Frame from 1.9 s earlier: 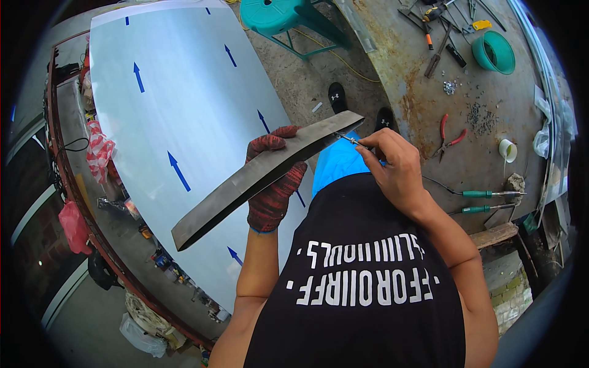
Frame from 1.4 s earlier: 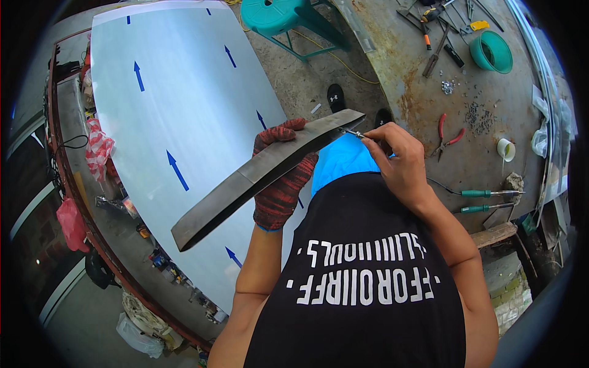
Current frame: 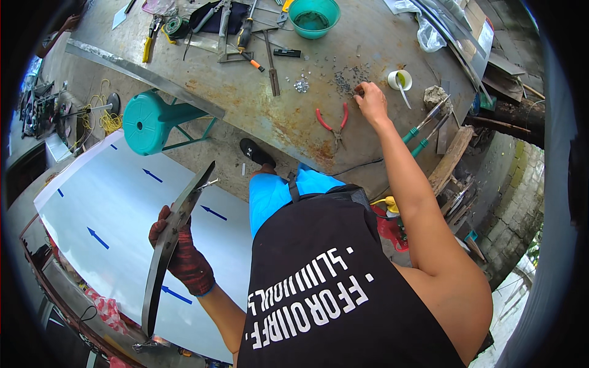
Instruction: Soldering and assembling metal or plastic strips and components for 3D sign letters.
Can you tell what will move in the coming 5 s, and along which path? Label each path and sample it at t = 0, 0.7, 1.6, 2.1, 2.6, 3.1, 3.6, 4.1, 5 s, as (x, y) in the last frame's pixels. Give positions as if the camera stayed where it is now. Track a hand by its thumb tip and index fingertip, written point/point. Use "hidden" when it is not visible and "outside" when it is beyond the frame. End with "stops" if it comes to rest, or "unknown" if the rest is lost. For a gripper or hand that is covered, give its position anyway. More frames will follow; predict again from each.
curved metal letter shell: (168, 239) (164, 243) (193, 250) (199, 264) (203, 244) (210, 236) (210, 244) (201, 247) (204, 246)
small silver bolt: (208, 184) (209, 175) (236, 162) hidden hidden hidden hidden hidden hidden
left hand: (184, 218)/(162, 219) (185, 212)/(160, 214) (218, 204)/(183, 200) (230, 225)/(184, 217) (241, 187)/(197, 184) (258, 185)/(211, 174) (258, 199)/(219, 170) (257, 193)/(203, 172) (262, 193)/(209, 169)
right hand: (357, 96)/(358, 91) (354, 96)/(357, 93) (256, 153)/(259, 144) (237, 169)/(235, 161) (255, 151)/(257, 141) (274, 137)/(276, 124) (280, 134)/(277, 123) (301, 136)/(275, 134) (301, 141)/(276, 125)

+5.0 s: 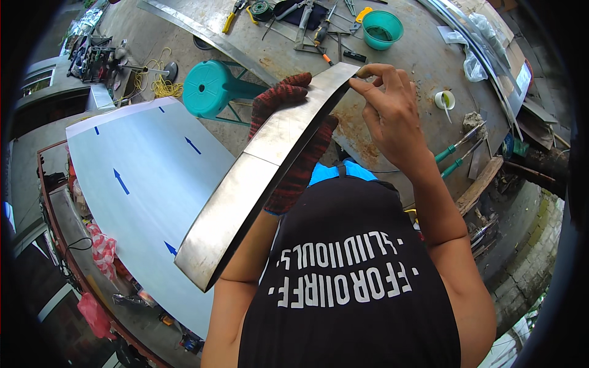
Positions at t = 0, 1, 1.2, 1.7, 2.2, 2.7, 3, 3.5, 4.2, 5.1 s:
curved metal letter shell: (267, 161) (245, 147) (236, 146) (222, 143) (209, 118) (222, 109) (219, 110) (220, 125) (235, 143) (240, 145)
small silver bolt: hidden (347, 79) (344, 80) (331, 76) (301, 72) (313, 68) (315, 66) (322, 70) (342, 76) (347, 79)
thin metal flux applicator strip: (447, 110) (447, 110) (447, 110) (447, 110) (447, 110) (449, 107) (454, 112) (460, 109) (369, 76) (362, 75)
left hand: (338, 124)/(302, 91) (316, 109)/(278, 77) (309, 109)/(272, 79) (292, 103)/(260, 75) (254, 101)/(221, 80) (264, 89)/(237, 71) (264, 87)/(240, 67) (277, 97)/(249, 72) (307, 103)/(269, 71) (310, 104)/(276, 75)
right hand: (368, 106)/(354, 85) (380, 92)/(362, 76) (384, 87)/(368, 76) (416, 95)/(408, 83) (447, 133)/(460, 127) (446, 116)/(447, 111) (455, 120)/(455, 116) (469, 121)/(468, 117) (412, 86)/(403, 75) (407, 80)/(398, 71)

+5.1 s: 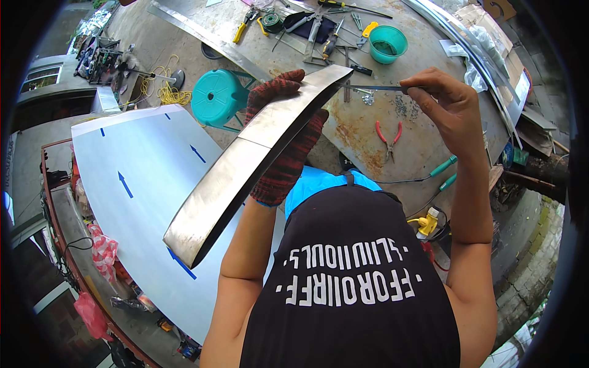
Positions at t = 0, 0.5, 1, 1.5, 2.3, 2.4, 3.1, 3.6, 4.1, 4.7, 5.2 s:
curved metal letter shell: (258, 150) (260, 150) (259, 145) (238, 118) (243, 119) (247, 119) (251, 134) (253, 136) (247, 116) (244, 113) (233, 128)
small silver bolt: (360, 91) (362, 90) (358, 86) (332, 82) (337, 79) (352, 79) (374, 86) (373, 87) (345, 84) (328, 82) (338, 83)
thin metal flux applicator strip: (375, 87) (377, 85) (396, 82) (466, 121) (460, 111) (461, 101) (390, 84) (392, 84) (459, 118) (448, 120) (448, 120)
left hand: (325, 114)/(295, 84) (327, 115)/(293, 84) (325, 113)/(298, 80) (280, 101)/(260, 79) (292, 101)/(265, 76) (302, 98)/(282, 71) (332, 108)/(297, 72) (332, 108)/(302, 73) (294, 105)/(264, 79) (277, 103)/(251, 82) (290, 108)/(256, 84)
right hand: (413, 93)/(405, 84) (415, 90)/(407, 80) (442, 93)/(434, 81) (475, 129)/(476, 126) (472, 122)/(471, 119) (482, 120)/(478, 114) (429, 93)/(420, 84) (433, 93)/(424, 85) (466, 125)/(465, 121) (447, 153)/(458, 157) (439, 158)/(444, 165)

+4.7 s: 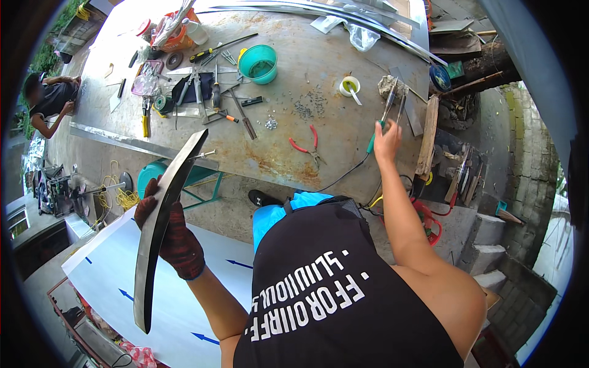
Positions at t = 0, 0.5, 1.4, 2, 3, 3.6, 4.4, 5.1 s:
curved metal letter shell: (158, 221) (157, 236) (161, 238) (173, 233) (166, 235) stops
green-handled soldering iron: (384, 118) (386, 115) (248, 160) (242, 164) (245, 171) (248, 177) (250, 184) (246, 188)
left hand: (176, 198)/(150, 195) (185, 198)/(153, 195) (181, 193)/(155, 191) (193, 195)/(169, 187) (192, 198)/(167, 187) (197, 200)/(170, 188) (199, 204)/(175, 194) (198, 207)/(175, 196)
right hand: (373, 122)/(386, 118) (373, 128)/(382, 131) (308, 158)/(287, 140) (297, 161)/(273, 145) (303, 165)/(275, 151) (309, 167)/(278, 158) (312, 175)/(283, 165) (309, 177)/(279, 166)

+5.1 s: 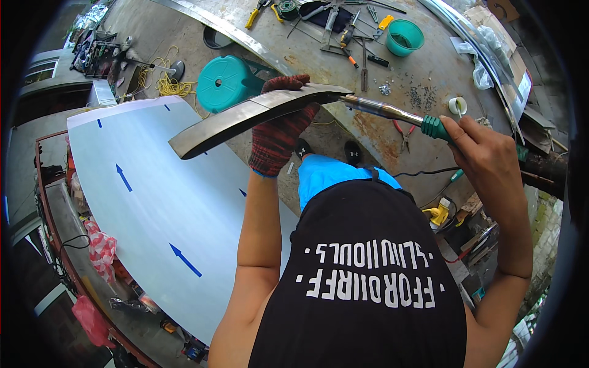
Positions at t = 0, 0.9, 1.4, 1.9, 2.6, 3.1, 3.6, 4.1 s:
curved metal letter shell: (258, 112) (258, 120) (261, 120) (263, 124) (262, 127) (261, 123) (260, 122) (257, 120)
green-handled soldering iron: (411, 119) (411, 115) (412, 116) (413, 115) (411, 112) (412, 108) (409, 106) (405, 107)
right hand: (461, 146)/(450, 122) (459, 144)/(448, 117) (461, 144)/(450, 118) (465, 146)/(450, 118) (461, 140)/(450, 115) (461, 137)/(449, 112) (462, 134)/(448, 107) (458, 134)/(441, 106)

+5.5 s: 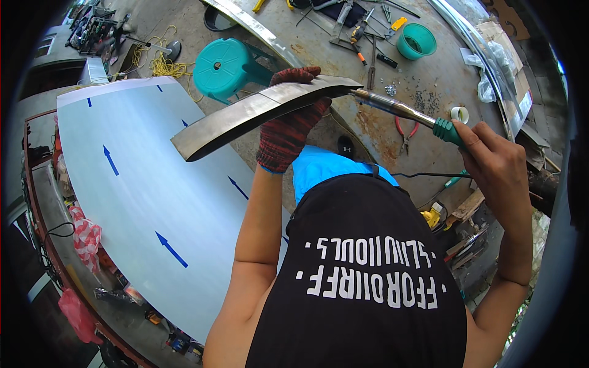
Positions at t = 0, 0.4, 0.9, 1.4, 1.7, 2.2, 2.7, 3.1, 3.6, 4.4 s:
curved metal letter shell: (263, 108) (260, 111) (263, 119) (267, 125) (266, 128) (266, 132) (272, 137) (273, 135) (270, 130) (266, 126)
left hand: (329, 102)/(307, 73) (331, 101)/(306, 74) (333, 103)/(310, 75) (336, 107)/(309, 79) (334, 106)/(306, 79) (336, 108)/(309, 83) (338, 113)/(318, 86) (338, 112)/(315, 88) (336, 112)/(323, 85) (331, 111)/(314, 86)
right hand: (470, 152)/(458, 122) (471, 153)/(461, 122) (471, 155)/(459, 124) (471, 156)/(460, 125) (470, 157)/(460, 125) (473, 159)/(464, 127) (472, 161)/(464, 134) (471, 162)/(463, 137) (473, 160)/(461, 130) (471, 157)/(458, 127)

